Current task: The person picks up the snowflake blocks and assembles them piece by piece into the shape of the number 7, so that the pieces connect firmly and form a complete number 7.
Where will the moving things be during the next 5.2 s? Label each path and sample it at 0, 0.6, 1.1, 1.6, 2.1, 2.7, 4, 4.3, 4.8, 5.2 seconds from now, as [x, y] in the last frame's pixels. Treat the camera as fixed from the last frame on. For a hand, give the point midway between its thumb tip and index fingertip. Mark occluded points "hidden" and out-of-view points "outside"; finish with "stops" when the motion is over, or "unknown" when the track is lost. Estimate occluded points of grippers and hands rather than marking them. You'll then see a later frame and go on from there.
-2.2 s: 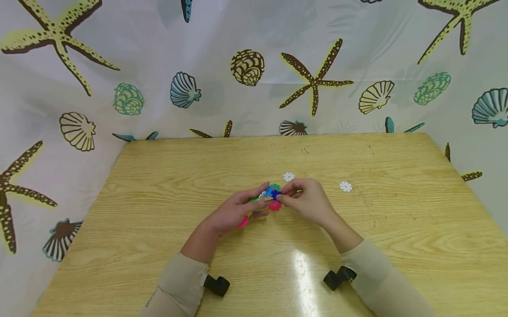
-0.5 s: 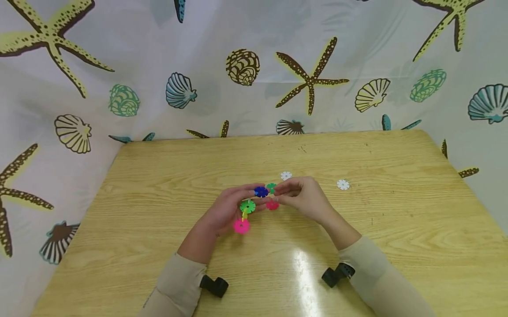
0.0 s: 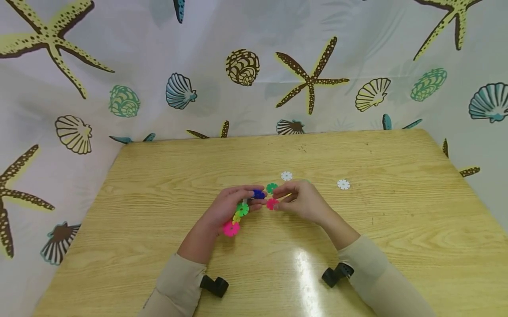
multicolored snowflake block assembly: [244, 208] [243, 208] [242, 209] [243, 208] [244, 207] [244, 208] [247, 210] [248, 211] [251, 214] [253, 213]
right hand: [259, 196] [255, 202] [260, 204] [261, 204] [263, 195] [263, 191] stops

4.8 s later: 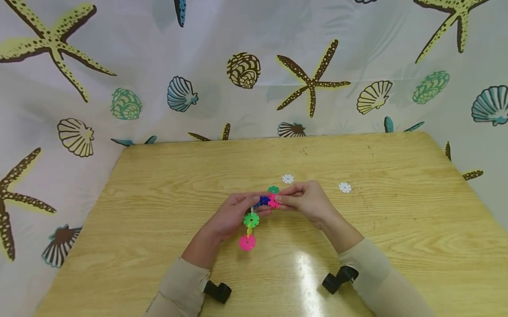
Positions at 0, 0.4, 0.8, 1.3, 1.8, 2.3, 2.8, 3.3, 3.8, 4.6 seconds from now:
multicolored snowflake block assembly: [252, 217] [254, 216] [251, 219] [245, 218] stops
dark blue snowflake block: [264, 201] [265, 197] [264, 200] [258, 200] [255, 202] [254, 201] [253, 200] [253, 200] stops
pink snowflake block: [274, 202] [274, 198] [271, 201] [267, 200] [264, 203] [266, 203] [265, 202] [264, 201] [263, 200] [261, 197]

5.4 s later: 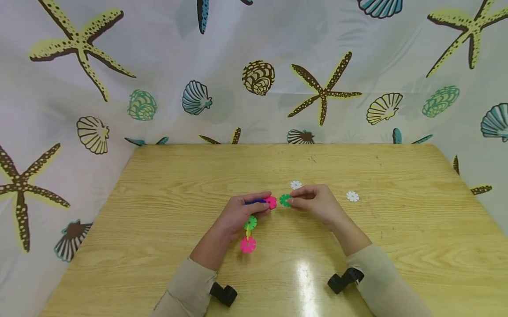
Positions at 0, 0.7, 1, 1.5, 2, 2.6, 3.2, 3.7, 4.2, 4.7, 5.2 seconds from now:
dark blue snowflake block: [260, 201] [260, 201] [260, 200] [259, 200] [259, 198] [262, 198] [265, 203] [263, 201] [264, 202] [267, 206] [268, 209]
pink snowflake block: [271, 203] [270, 204] [270, 204] [268, 204] [269, 202] [272, 202] [273, 205] [272, 204] [273, 206] [277, 210] [277, 213]
right hand: [273, 195] [269, 197] [269, 197] [266, 198] [267, 197] [269, 194] [271, 195] [278, 189] [285, 194] [294, 199] [298, 203]

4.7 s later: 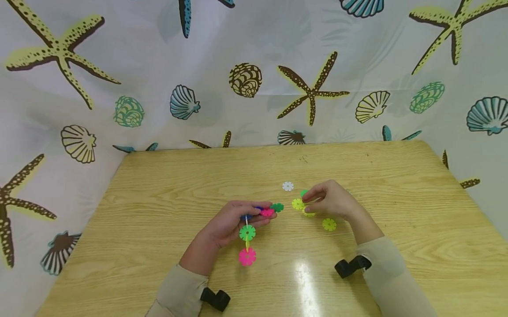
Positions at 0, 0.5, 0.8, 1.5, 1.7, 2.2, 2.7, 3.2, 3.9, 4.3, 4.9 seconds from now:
yellow snowflake block: [310, 213] [307, 211] [307, 211] [305, 214] [303, 213] [295, 207] [292, 206] [288, 207] [285, 208] [283, 206] [280, 209]
right hand: [286, 201] [290, 204] [290, 204] [286, 203] [285, 202] [279, 199] [276, 197] [273, 198] [270, 198] [268, 198] [266, 200]

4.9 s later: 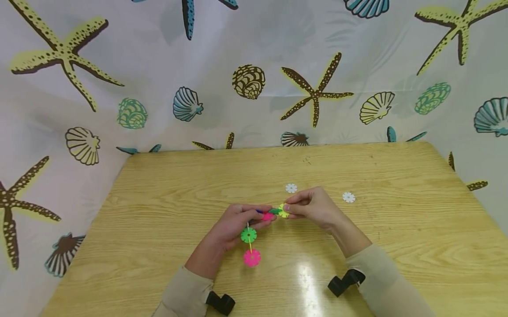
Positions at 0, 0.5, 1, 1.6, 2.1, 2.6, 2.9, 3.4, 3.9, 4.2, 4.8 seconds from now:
multicolored snowflake block assembly: [249, 232] [256, 235] [253, 241] stops
right hand: [269, 202] [274, 196] [270, 199] [269, 197] [274, 195] [279, 195] [282, 196] [284, 199] [285, 199] [284, 198] [282, 194]

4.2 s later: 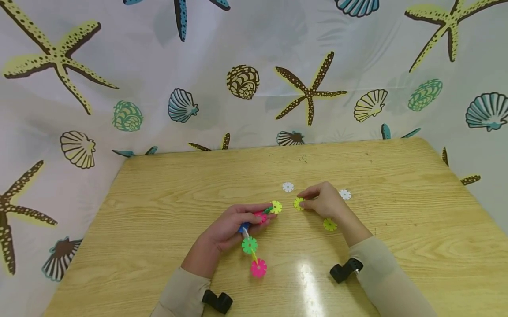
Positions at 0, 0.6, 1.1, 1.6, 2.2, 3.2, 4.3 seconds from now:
yellow snowflake block: [299, 203] [295, 200] [291, 201] [289, 201] [287, 203] stops
right hand: [281, 197] [278, 193] [275, 194] [273, 194] [272, 196] stops

